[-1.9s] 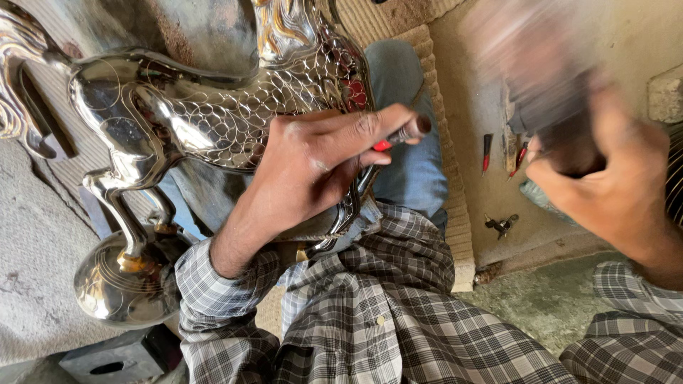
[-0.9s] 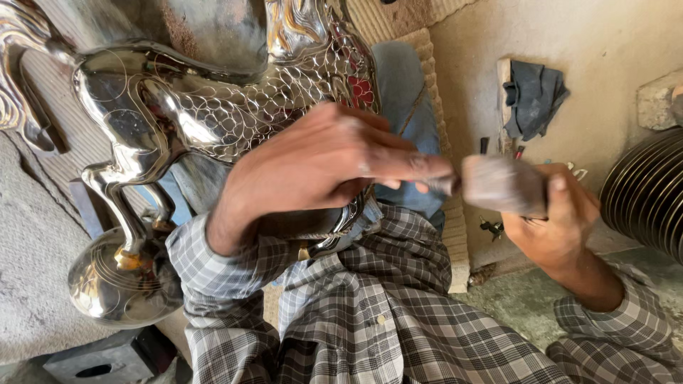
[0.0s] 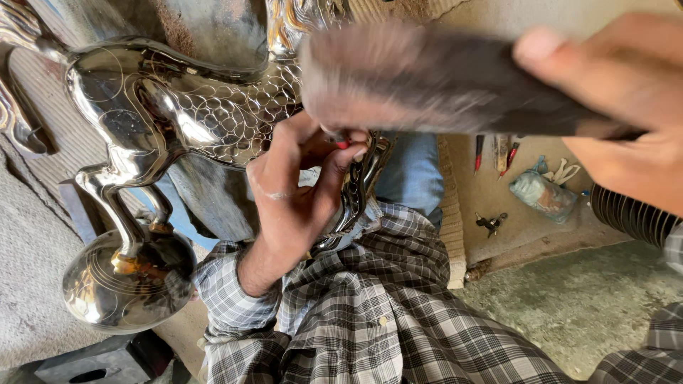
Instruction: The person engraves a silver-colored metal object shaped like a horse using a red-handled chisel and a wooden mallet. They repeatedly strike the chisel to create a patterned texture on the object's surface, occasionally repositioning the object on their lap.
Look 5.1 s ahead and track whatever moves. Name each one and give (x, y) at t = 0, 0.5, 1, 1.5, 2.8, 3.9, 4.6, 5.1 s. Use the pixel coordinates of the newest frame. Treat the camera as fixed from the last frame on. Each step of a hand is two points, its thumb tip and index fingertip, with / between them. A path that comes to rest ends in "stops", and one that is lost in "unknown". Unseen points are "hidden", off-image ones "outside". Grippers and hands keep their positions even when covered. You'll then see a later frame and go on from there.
red-handled chisel: (340, 141) (346, 128) (422, 140) (411, 138) (416, 134) (426, 166) (364, 138) (338, 143)
wooden mallet: (459, 83) (468, 69) (552, 156) (598, 142) (590, 107) (522, 156) (671, 124) (434, 71)
left hand: (352, 142)/(333, 112) (359, 134)/(345, 107) (381, 131)/(448, 122) (370, 136)/(425, 118) (382, 143)/(430, 110) (367, 156)/(442, 149) (371, 154)/(375, 117) (354, 152)/(339, 115)
right hand: (570, 115)/(518, 87) (554, 111)/(541, 38) (531, 190)/(593, 162) (577, 161)/(675, 158) (539, 161)/(612, 99) (531, 189)/(575, 159) (599, 143)/(629, 128) (543, 105)/(465, 56)

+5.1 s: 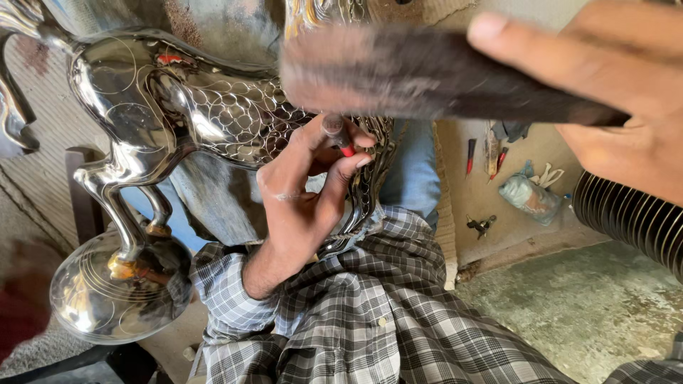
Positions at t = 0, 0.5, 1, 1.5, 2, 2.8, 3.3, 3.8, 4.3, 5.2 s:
red-handled chisel: (344, 143) (330, 147) (411, 153) (424, 171) (404, 151) (385, 145) (388, 134) (400, 145) (414, 171) (389, 151)
wooden mallet: (438, 75) (409, 57) (580, 105) (647, 218) (652, 180) (573, 84) (598, 72) (564, 106) (517, 155) (563, 94)
left hand: (359, 152)/(347, 115) (355, 153)/(324, 135) (361, 161)/(422, 130) (365, 151)/(439, 157) (356, 155)/(411, 126) (376, 155)/(384, 116) (380, 154)/(389, 107) (361, 155)/(407, 121) (374, 160)/(431, 150) (361, 154)/(398, 124)
right hand: (540, 109)/(469, 60) (539, 78)/(452, 53) (554, 160)/(610, 104) (565, 194)/(646, 176) (570, 184)/(620, 142) (546, 143)/(534, 76) (591, 124)/(596, 109) (551, 163)/(560, 131) (539, 168)/(579, 141) (587, 139)/(608, 108)

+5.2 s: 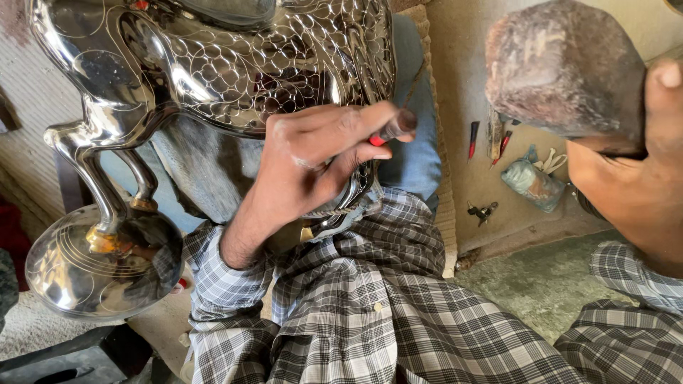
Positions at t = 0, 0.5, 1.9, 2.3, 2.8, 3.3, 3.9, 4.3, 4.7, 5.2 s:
red-handled chisel: (386, 134) (384, 139) (385, 145) (313, 170) (320, 195) (320, 188) (238, 184) (232, 208) (231, 217) (243, 218)
wooden mallet: (571, 77) (580, 82) (646, 132) (498, 123) (388, 134) (466, 98) (540, 106) (474, 99) hidden hidden
left hand: (357, 138)/(397, 105) (349, 146)/(389, 112) (363, 157)/(386, 120) (320, 171)/(327, 160) (309, 194)/(332, 180) (336, 200)/(323, 158) (265, 188)/(217, 159) (251, 208)/(211, 184) (248, 219)/(211, 197) (263, 220)/(229, 194)
right hand: (593, 126)/(619, 92) (559, 139)/(576, 125) (557, 150)/(585, 102) (462, 167)/(473, 143) (380, 177)/(397, 149) (413, 163)/(445, 127) (479, 168)/(527, 117) (451, 133)/(488, 88) (448, 144)/(453, 121) (441, 147)/(451, 122)

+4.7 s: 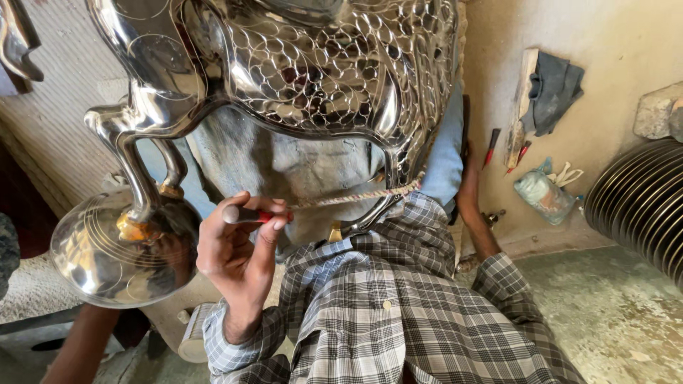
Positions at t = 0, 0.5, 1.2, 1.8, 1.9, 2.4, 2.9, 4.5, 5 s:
silver metal horse statue: (282, 73) (282, 73) (282, 73) (282, 73) (282, 73) (282, 73) (282, 73) (301, 28) (280, 77)
red-handled chisel: (259, 215) (274, 217) (283, 223) (271, 228) (269, 243) (306, 213) (206, 275) outside (291, 243)
thin braided rope: (363, 196) (363, 196) (374, 193) (370, 175) (366, 170) (415, 129) (346, 217) hidden (441, 283)
left hand: (275, 218)/(242, 193) (291, 221)/(263, 193) (293, 226)/(284, 206) (277, 231)/(275, 211) (265, 240)/(268, 225) (303, 202)/(308, 182) (230, 276)/(234, 269) (29, 141)/(73, 165) (303, 235)/(318, 233)
right hand: (464, 158)/(470, 136) (457, 161)/(469, 137) (447, 132)/(465, 104) (430, 136)/(435, 114) (429, 128)/(432, 105) outside (422, 235)/(401, 237) outside unknown

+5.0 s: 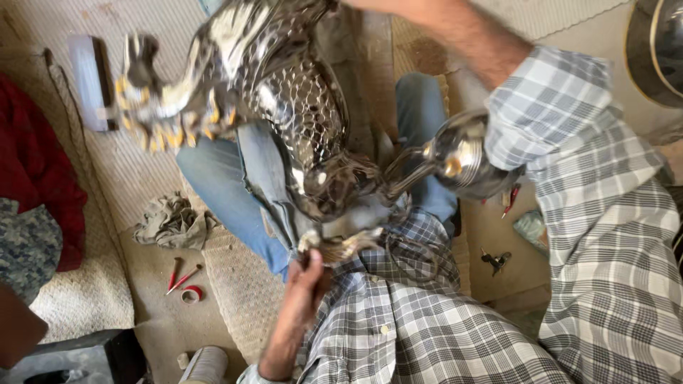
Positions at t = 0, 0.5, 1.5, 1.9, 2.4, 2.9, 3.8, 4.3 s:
silver metal horse statue: (301, 115) (289, 135) (294, 150) (320, 165) (319, 161) (328, 153) stops
red-handled chisel: (304, 259) (355, 281) (444, 222) (468, 101) (365, 156) (330, 158) stops
left hand: (315, 251)/(329, 252) (356, 267)/(349, 279) (230, 138)/(201, 126) (289, 217)/(253, 203) (287, 216)/(246, 202) (298, 216)/(254, 200) stops

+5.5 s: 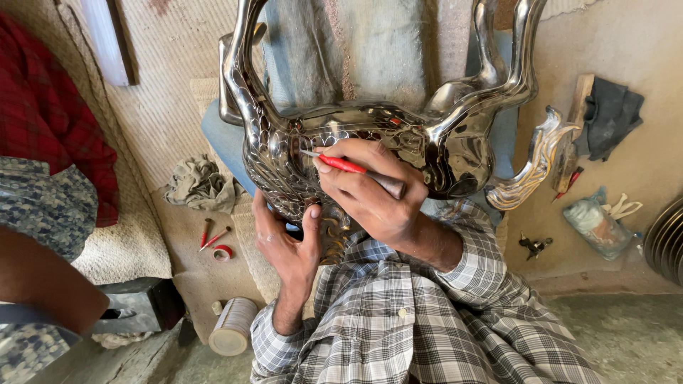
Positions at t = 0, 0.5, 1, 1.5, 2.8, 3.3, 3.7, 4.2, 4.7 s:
silver metal horse statue: (350, 139) (352, 140) (353, 143) (352, 140) (360, 151) stops
red-handled chisel: (350, 169) (351, 178) (352, 186) (352, 185) (493, 158) (495, 161) (496, 168) (497, 184) (496, 202)
right hand: (318, 175)/(327, 164) (318, 185)/(324, 174) (321, 196)/(325, 183) (323, 202)/(328, 191) (450, 154)/(463, 155) (447, 163)/(466, 164) (445, 171)/(460, 169) (453, 186)/(459, 177) (453, 202)/(460, 196)

